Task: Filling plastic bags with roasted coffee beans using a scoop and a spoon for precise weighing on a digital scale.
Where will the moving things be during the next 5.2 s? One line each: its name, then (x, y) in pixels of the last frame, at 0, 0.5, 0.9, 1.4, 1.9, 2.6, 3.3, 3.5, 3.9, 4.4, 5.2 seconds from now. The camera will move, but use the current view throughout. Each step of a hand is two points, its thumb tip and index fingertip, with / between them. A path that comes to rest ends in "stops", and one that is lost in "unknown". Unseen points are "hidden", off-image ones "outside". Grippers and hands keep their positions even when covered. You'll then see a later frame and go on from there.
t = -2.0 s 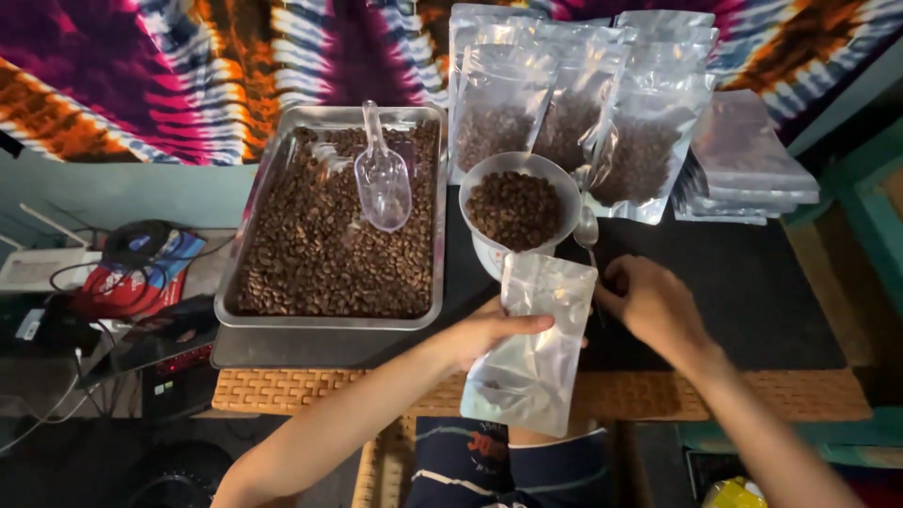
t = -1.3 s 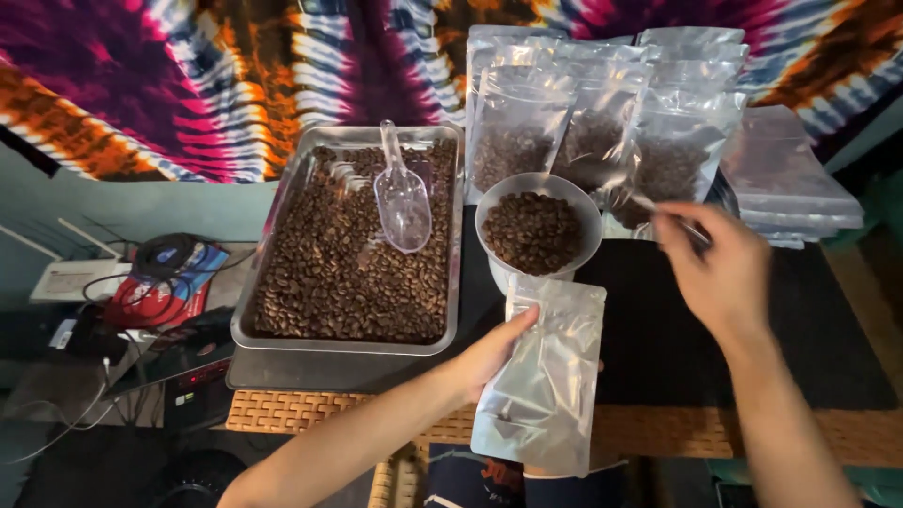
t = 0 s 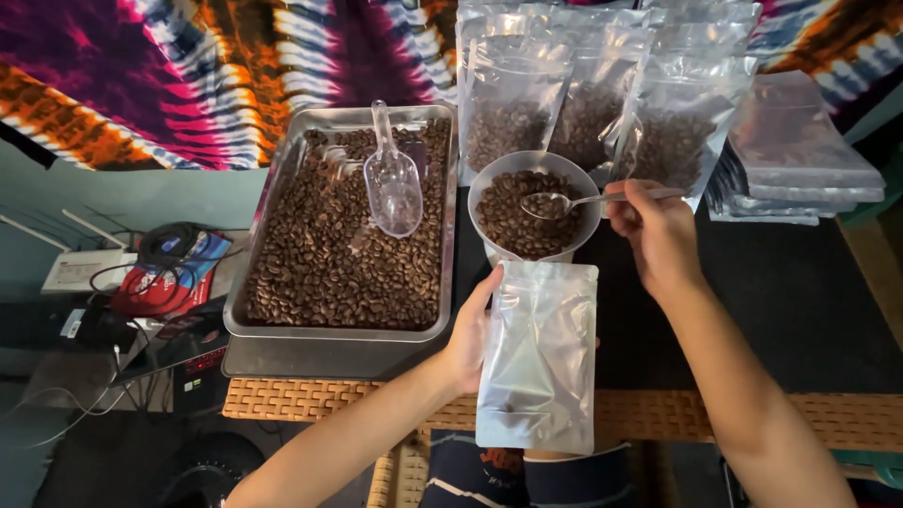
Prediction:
clear-front silver zip pouch: (539, 356) (556, 350) (552, 350) (549, 344) (549, 339) (548, 357) (538, 358) (545, 367) (543, 359) stops
metal spoon: (600, 199) (604, 206) (594, 230) (606, 199) (587, 204) (587, 204) (587, 204) (587, 204) (587, 204) (587, 204) (608, 187)
left hand: (510, 255)/(574, 289) (500, 244)/(571, 276) (504, 253)/(559, 276) (506, 251)/(562, 277) (500, 258)/(558, 265) (534, 286)/(550, 289) (548, 309)/(542, 310) (532, 293)/(556, 298) (543, 307)/(554, 304) (567, 307)/(575, 299) (574, 298)/(577, 302)
right hand: (626, 183)/(610, 189) (637, 173)/(617, 189) (612, 197)/(600, 215) (641, 173)/(620, 189) (745, 148)/(759, 158) (547, 304)/(551, 263) (543, 303)/(558, 295) (535, 301)/(553, 305) (529, 286)/(535, 298) (651, 204)/(658, 228) (646, 173)/(619, 189)

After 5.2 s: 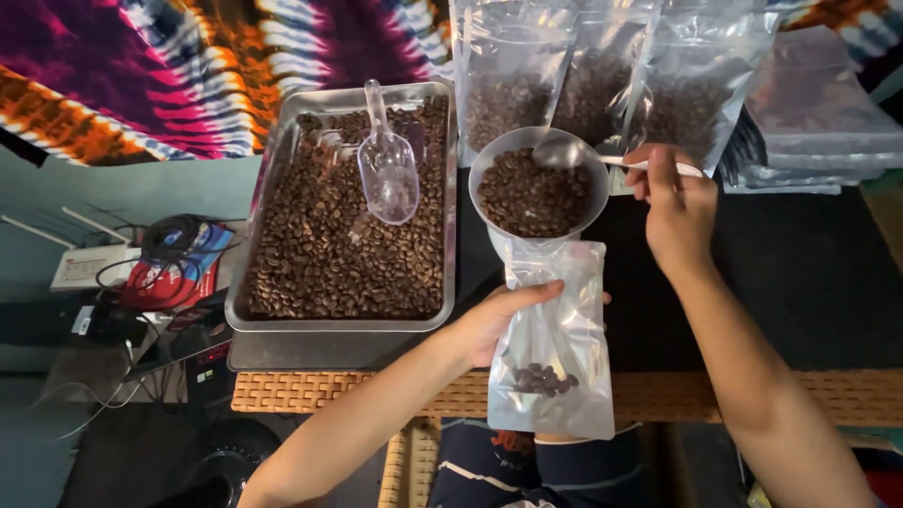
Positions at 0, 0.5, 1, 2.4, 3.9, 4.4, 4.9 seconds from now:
metal spoon: (617, 161) (604, 181) (608, 179) (609, 187) (593, 219) (627, 181) (595, 189)
left hand: (583, 280)/(586, 283) (578, 286)/(585, 286) (573, 287)/(579, 285) (517, 230)/(585, 262) stops
right hand: (658, 144)/(628, 163) (637, 156)/(616, 174) (652, 150)/(633, 166) (644, 159)/(621, 188) (652, 171)/(632, 213) (674, 149)/(644, 182) (632, 163)/(612, 185)

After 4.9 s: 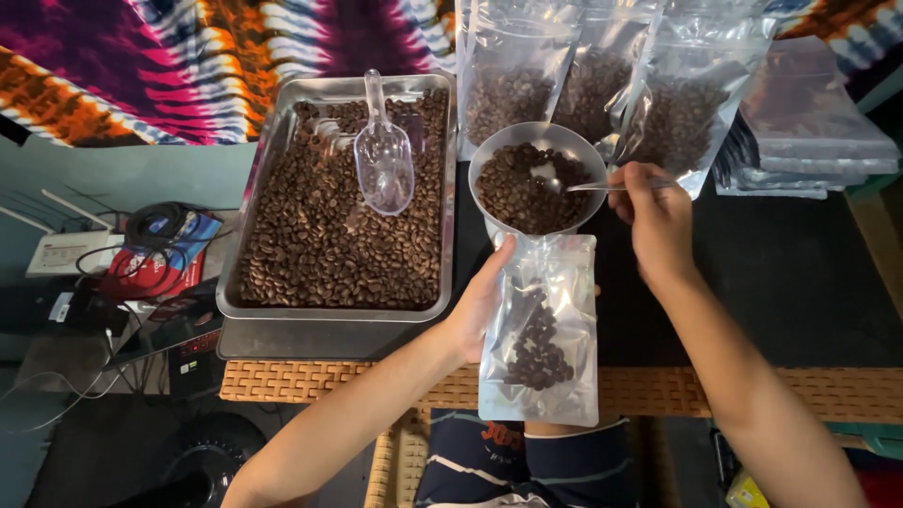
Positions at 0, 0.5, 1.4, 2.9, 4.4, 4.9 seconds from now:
metal spoon: (595, 186) (602, 183) (607, 210) (600, 180) (620, 165) (594, 186)
left hand: (518, 224)/(582, 260) (520, 225)/(586, 261) (513, 217)/(585, 252) (510, 221)/(582, 260) (501, 215)/(584, 258) (500, 217)/(584, 258)
right hand: (632, 162)/(611, 184) (649, 158)/(626, 179) (662, 154)/(643, 198) (655, 151)/(634, 172) (659, 153)/(634, 168) (632, 164)/(607, 180)

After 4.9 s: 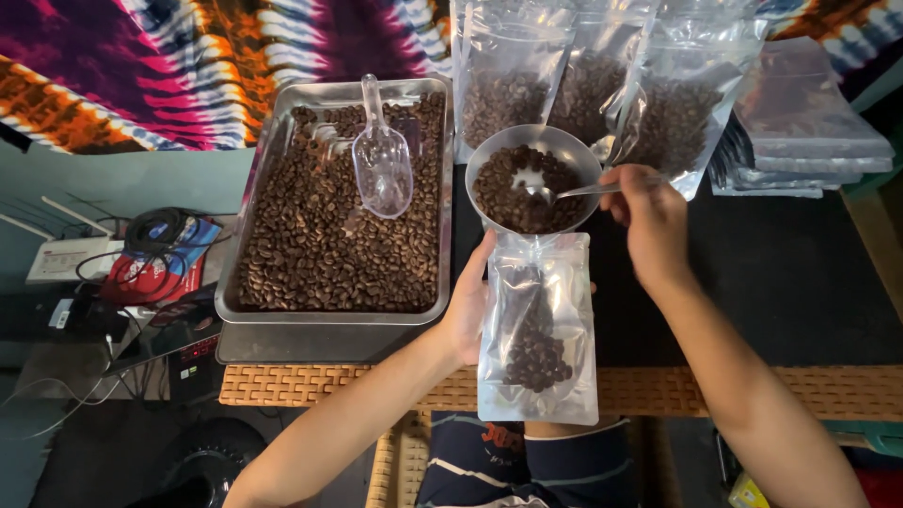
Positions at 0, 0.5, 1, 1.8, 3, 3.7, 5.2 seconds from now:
metal spoon: (590, 189) (594, 187) (606, 206) (600, 171) (603, 212) (605, 164) (604, 190)
right hand: (627, 167)/(603, 183) (645, 165)/(627, 175) (652, 162)/(629, 182) (623, 165)/(606, 167) (638, 169)/(623, 185) (636, 162)/(619, 160) (664, 153)/(634, 174)

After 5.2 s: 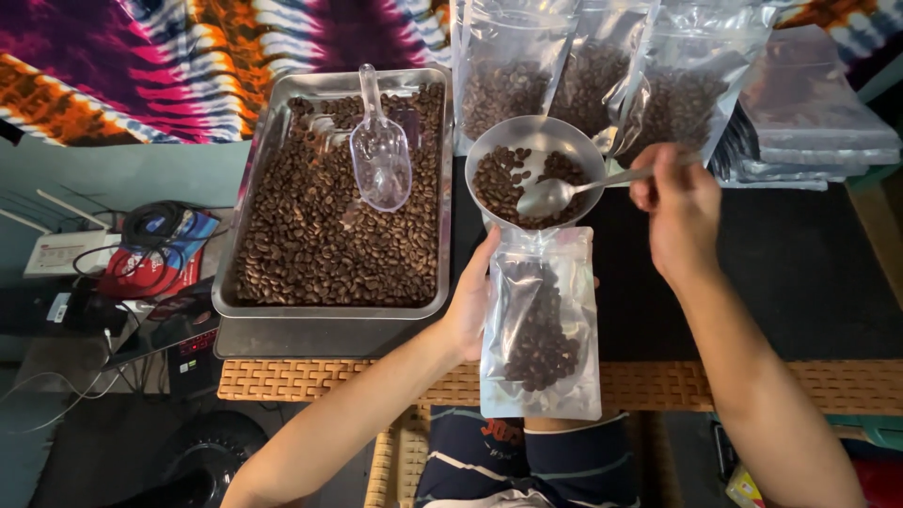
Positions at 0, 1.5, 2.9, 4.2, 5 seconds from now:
metal spoon: (607, 182) (600, 176) (620, 158) (604, 206) (582, 167)
right hand: (669, 144)/(637, 165) (655, 151)/(640, 162) (666, 143)/(636, 156) (657, 157)/(631, 188) (598, 169)/(588, 164)

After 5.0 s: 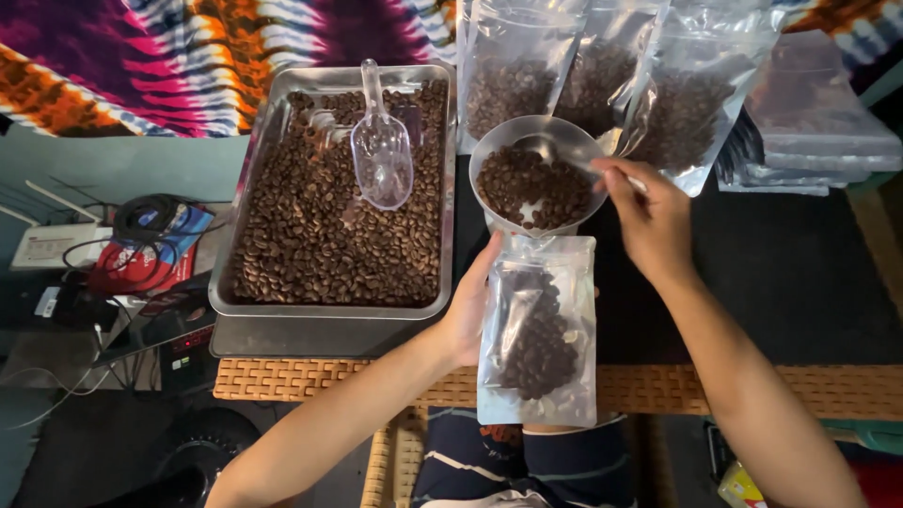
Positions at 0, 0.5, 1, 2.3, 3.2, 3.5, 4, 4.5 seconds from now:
metal spoon: (587, 168) (594, 177) (608, 191) (588, 181) (609, 173) (604, 205) (618, 186) (621, 162)
right hand: (604, 170)/(593, 165) (645, 157)/(628, 163) (658, 153)/(652, 158) (615, 166)/(603, 169) (663, 148)/(647, 158) (637, 167)/(628, 185) (669, 143)/(640, 171) (657, 145)/(636, 158)

